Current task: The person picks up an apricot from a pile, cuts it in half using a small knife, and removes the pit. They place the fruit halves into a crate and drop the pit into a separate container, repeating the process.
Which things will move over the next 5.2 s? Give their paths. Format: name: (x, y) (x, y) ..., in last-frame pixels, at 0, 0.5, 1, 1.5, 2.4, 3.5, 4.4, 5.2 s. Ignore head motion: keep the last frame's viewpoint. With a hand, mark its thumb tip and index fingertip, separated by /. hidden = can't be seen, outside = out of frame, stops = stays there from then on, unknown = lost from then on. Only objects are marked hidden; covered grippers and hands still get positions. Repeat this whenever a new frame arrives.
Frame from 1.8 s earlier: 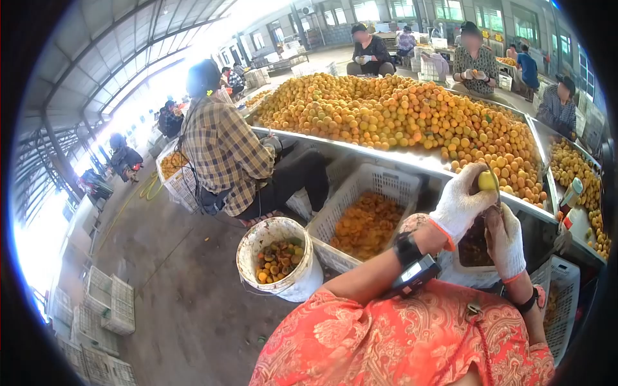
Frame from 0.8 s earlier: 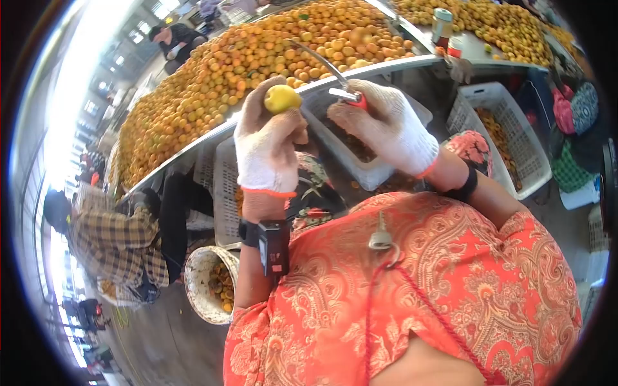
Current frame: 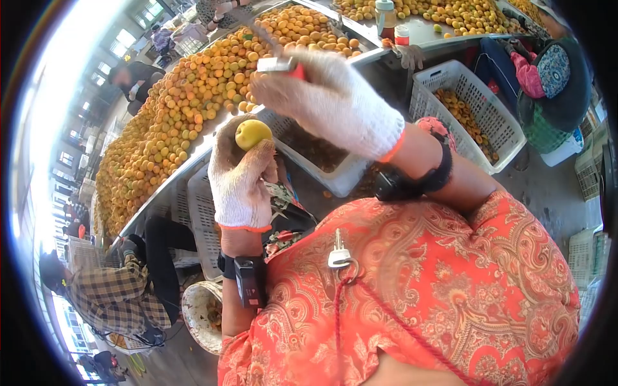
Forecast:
small curved knife with red handle: (285, 64) (274, 134) (260, 140) (253, 137) hidden hidden (244, 141) (249, 158)
yellow-green apricot: (253, 135) (229, 131) (211, 141) (213, 133) (207, 146) (221, 137) (217, 146) (206, 153)
left hand: (265, 142)/(252, 120) (239, 138)/(226, 115) (227, 145)/(207, 120) (220, 131)/(209, 115) (204, 151)/(222, 151) (223, 135)/(226, 131) (212, 143)/(225, 137) (213, 157)/(206, 137)
right hand: (261, 86)/(272, 97) (272, 149)/(284, 152) (259, 158)/(267, 164) (251, 155)/(265, 161) (247, 154)/(246, 154) (250, 149)/(247, 155) (246, 155)/(247, 162) (242, 178)/(261, 175)

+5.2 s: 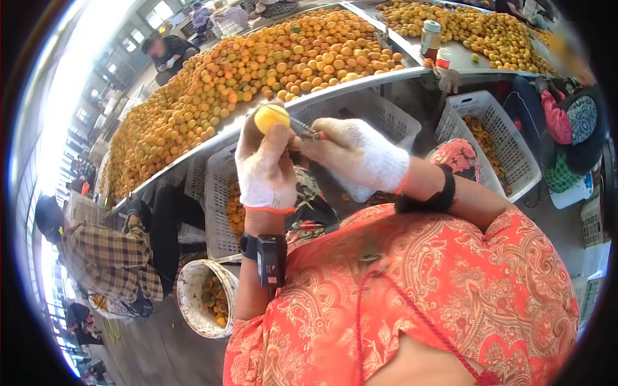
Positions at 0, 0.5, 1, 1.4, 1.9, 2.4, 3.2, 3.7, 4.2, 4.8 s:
small curved knife with red handle: (313, 134) (317, 136) (318, 139) (314, 133) (338, 82) (321, 84) (323, 76) (319, 83) (336, 85) hidden
yellow-green apricot: (271, 119) (279, 119) (284, 117) (290, 113) (309, 114) (321, 113) (322, 105) (327, 121) (346, 125) hidden
left hand: (281, 123)/(273, 104) (287, 124)/(281, 104) (278, 116)/(289, 102) (263, 113)/(301, 101) (313, 111)/(321, 103) (327, 119)/(307, 94) (323, 107)/(330, 111) (304, 106)/(330, 114) (321, 109)/(343, 110) (356, 73)/(375, 93)
right hand: (304, 151)/(318, 154) (310, 153)/(324, 151) (311, 152)/(327, 158) (308, 144)/(316, 138) (332, 93)/(335, 99) (316, 86)/(313, 97) (316, 83)/(317, 92) (311, 93)/(320, 93) (327, 95)/(340, 99) (363, 74)/(365, 80)

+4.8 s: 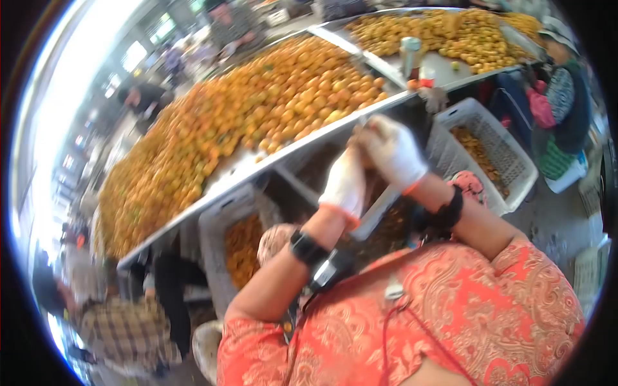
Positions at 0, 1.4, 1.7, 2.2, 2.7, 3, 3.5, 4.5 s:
small curved knife with red handle: hidden (308, 146) (306, 161) (309, 168) (318, 150) (316, 147) (295, 158) (361, 145)
yellow-green apricot: hidden hidden hidden hidden (319, 172) (313, 167) (291, 197) (281, 228)
left hand: (350, 131)/(373, 149) (305, 157)/(325, 152) (307, 164)/(330, 163) (313, 163)/(328, 170) (308, 157)/(325, 155) (297, 152)/(313, 155) (278, 181)/(290, 163) (299, 233)/(294, 218)
right hand: (358, 130)/(360, 135) (306, 152)/(315, 151) (307, 165)/(312, 161) (309, 167)/(308, 162) (316, 157)/(317, 152) (310, 154)/(311, 157) (290, 182)/(286, 172) (330, 158)/(323, 153)

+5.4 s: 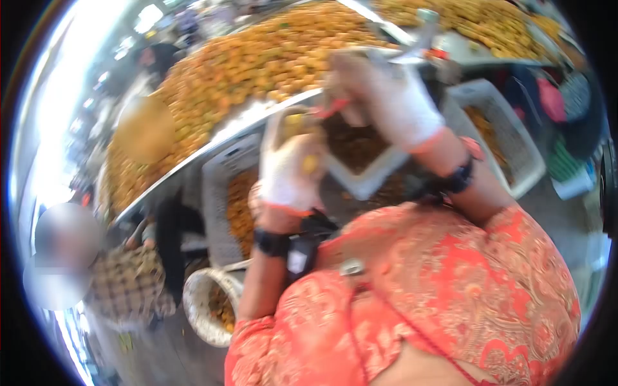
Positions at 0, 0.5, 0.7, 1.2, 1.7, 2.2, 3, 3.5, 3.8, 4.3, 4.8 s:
small curved knife with red handle: (377, 75) (359, 70) (363, 68) (360, 80) (368, 100) (399, 65) (346, 104) (376, 94) (383, 93) (389, 102) (385, 85)
yellow-green apricot: (301, 135) (314, 130) (316, 130) (319, 117) (343, 118) (354, 118) (339, 133) (219, 167) hidden hidden hidden
left hand: (313, 136)/(305, 113) (325, 127)/(317, 109) (331, 126)/(324, 108) (338, 133)/(326, 104) (353, 127)/(350, 105) (356, 105)/(363, 104) (352, 116)/(354, 110) (225, 166)/(225, 161) (244, 94)/(244, 92) (351, 75)/(352, 70) (348, 66)/(350, 58)
right hand: (332, 75)/(326, 84) (352, 31)/(370, 78) (360, 26)/(376, 68) (352, 34)/(368, 73) (371, 51)/(377, 70) (379, 62)/(377, 62) (346, 120)/(344, 104) (377, 106)/(379, 99) (378, 100)/(379, 103) (388, 109)/(391, 110) (383, 92)/(384, 94)

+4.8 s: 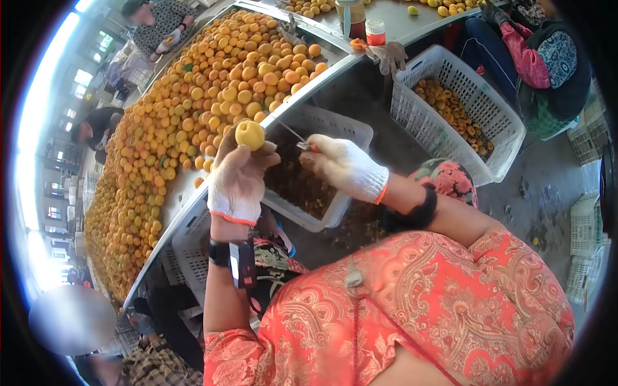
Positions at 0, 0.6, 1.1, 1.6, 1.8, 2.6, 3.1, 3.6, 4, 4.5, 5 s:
small curved knife with red handle: (305, 145) (268, 223) (263, 237) (265, 239) (266, 234) (265, 219) (271, 206) (271, 202) (269, 197) (267, 189) (264, 179)
yellow-orange apricot: (250, 135) (215, 215) (198, 234) (205, 234) (209, 234) (222, 208) (241, 199) (247, 191) (245, 193) (261, 228) hidden
left hand: (244, 147)/(246, 123) (218, 234)/(203, 188) (224, 252)/(176, 213) (221, 249)/(192, 204) (222, 247)/(198, 206) (214, 221)/(211, 184) (220, 211)/(247, 180) (227, 200)/(251, 178) (218, 198)/(253, 186) (261, 219)/(260, 189) (225, 208)/(260, 196)
right hand: (305, 161)/(308, 158) (265, 246)/(278, 232) (264, 259)/(278, 248) (267, 263)/(278, 249) (267, 257)/(278, 243) (266, 239)/(270, 227) (271, 225)/(277, 210) (273, 223)/(279, 204) (271, 227)/(276, 214) (252, 216)/(269, 197) (253, 200)/(267, 192)

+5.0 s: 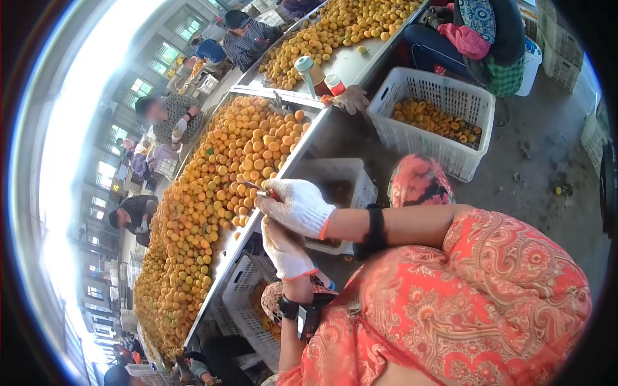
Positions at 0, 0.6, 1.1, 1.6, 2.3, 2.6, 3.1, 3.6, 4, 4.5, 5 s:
small curved knife with red handle: (265, 192) (258, 209) (280, 168) (269, 191) (277, 204) (281, 213) (282, 232) (274, 201) (279, 171) (286, 177) (287, 162)
yellow-orange apricot: hidden hidden (272, 227) (274, 237) (277, 236) (286, 236) (267, 231) (280, 236) (283, 244) (291, 239) (289, 233)
left hand: (249, 218)/(269, 209) (258, 214)/(283, 219) (259, 223)/(283, 222) (250, 232)/(271, 218) (249, 235)/(267, 220) (257, 228)/(270, 221) (251, 234)/(264, 222) (259, 237)/(275, 222) (280, 240)/(281, 222) (300, 240)/(289, 219) (296, 226)/(283, 215)
right hand: (260, 201)/(270, 202) (263, 219)/(267, 212) (269, 178)/(272, 185) (255, 203)/(263, 202) (269, 229)/(280, 208) (279, 227)/(285, 216) (275, 248)/(283, 225) (276, 220)/(274, 211) (259, 187)/(266, 187) (261, 167)/(283, 191) (263, 156)/(269, 172)

